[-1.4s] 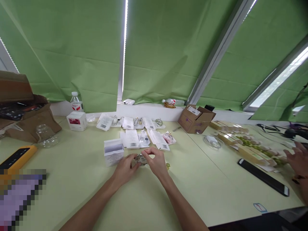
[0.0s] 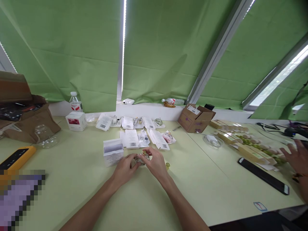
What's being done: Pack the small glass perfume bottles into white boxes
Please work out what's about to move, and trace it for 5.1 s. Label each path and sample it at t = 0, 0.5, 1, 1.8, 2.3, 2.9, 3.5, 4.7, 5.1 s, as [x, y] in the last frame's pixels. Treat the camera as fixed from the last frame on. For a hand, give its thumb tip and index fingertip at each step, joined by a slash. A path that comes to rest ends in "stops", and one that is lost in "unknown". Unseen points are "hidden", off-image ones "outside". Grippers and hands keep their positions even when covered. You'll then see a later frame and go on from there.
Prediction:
gold perfume cap: [167, 166] [167, 166] [162, 159] [154, 148] [149, 151] [148, 152] [147, 153] [145, 153] [144, 154]
right hand: [141, 154]/[143, 153] [165, 146]/[166, 157] [162, 165]/[165, 166] [154, 147]/[153, 146] [149, 151]/[148, 146] [145, 153]/[144, 148] [146, 153]/[143, 151] [142, 155]/[144, 154] [141, 155]/[144, 159]

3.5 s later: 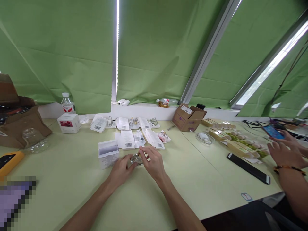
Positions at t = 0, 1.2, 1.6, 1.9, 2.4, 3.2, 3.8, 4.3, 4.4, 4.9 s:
small glass perfume bottle: [137, 160] [137, 160] [137, 161] [138, 160] [138, 160] [142, 150] [147, 157] [133, 160] stops
gold perfume cap: [142, 153] [141, 153] [139, 155] [140, 154] [140, 155] [152, 151] [165, 166] [149, 163] stops
white perfume box: [109, 155] [109, 155] [109, 155] [109, 155] [109, 155] [122, 157] [132, 162] [130, 165] [130, 164] [131, 159]
left hand: [135, 163]/[136, 158] [135, 163]/[137, 154] [133, 162]/[136, 157] [116, 157]/[118, 155] [105, 146]/[106, 147] [123, 158]/[123, 146] [135, 168]/[135, 152] [131, 165]/[134, 154] [128, 162]/[131, 154] [132, 170]/[128, 149]
right hand: [142, 152]/[139, 151] [138, 156]/[139, 154] [136, 155]/[140, 159] [136, 156]/[141, 159] [137, 162]/[140, 159] [143, 154]/[147, 152] [149, 162]/[153, 153] [140, 165]/[141, 154] stops

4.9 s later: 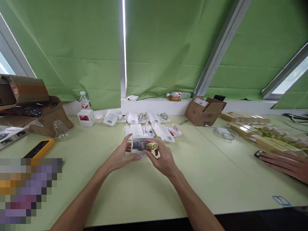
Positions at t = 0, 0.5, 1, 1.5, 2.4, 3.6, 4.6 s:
gold perfume cap: [153, 146] [153, 147] [149, 152] [147, 152] [143, 150] [140, 150] [140, 150]
left hand: [139, 157]/[136, 138] [136, 152]/[136, 145] stops
right hand: [146, 151]/[147, 141] [146, 152]/[147, 142] [143, 156]/[143, 146] [144, 155]/[143, 148] [148, 153]/[141, 145] [144, 153]/[140, 147] [144, 153]/[139, 151]

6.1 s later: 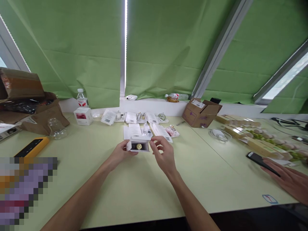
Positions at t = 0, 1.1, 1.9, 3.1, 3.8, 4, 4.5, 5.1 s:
white perfume box: [139, 146] [141, 148] [140, 152] stops
left hand: [138, 152]/[138, 143] [140, 154]/[141, 146] [136, 145]/[142, 144] [129, 145]/[132, 144] [133, 151]/[137, 142] [135, 147]/[137, 142] [135, 146]/[137, 142] [134, 144]/[137, 142]
right hand: [152, 143]/[151, 141] [151, 146]/[149, 146] [150, 145]/[147, 142] [149, 144]/[148, 144] [150, 143]/[145, 142] stops

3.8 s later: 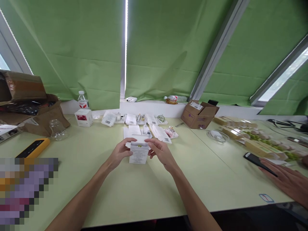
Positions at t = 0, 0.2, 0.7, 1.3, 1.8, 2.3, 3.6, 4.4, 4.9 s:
left hand: [133, 151]/[137, 142] [135, 147]/[137, 142] [135, 146]/[137, 142] [134, 144]/[137, 142] [134, 145]/[137, 142] [134, 146]/[137, 143] [130, 140]/[138, 142] [134, 144]/[138, 142] [134, 143]/[134, 135]

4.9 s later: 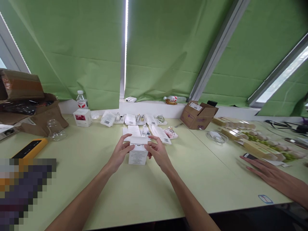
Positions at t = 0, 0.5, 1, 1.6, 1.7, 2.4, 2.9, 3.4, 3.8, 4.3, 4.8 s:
left hand: [134, 144]/[134, 136] [135, 145]/[140, 144] [134, 144]/[138, 141] [133, 146]/[137, 142] [133, 145]/[136, 141] [132, 145]/[136, 144] stops
right hand: [146, 145]/[147, 138] [145, 145]/[144, 150] [146, 145]/[143, 146] [147, 146]/[143, 144] [147, 146]/[144, 143] [148, 146]/[143, 144] [148, 143]/[143, 145] stops

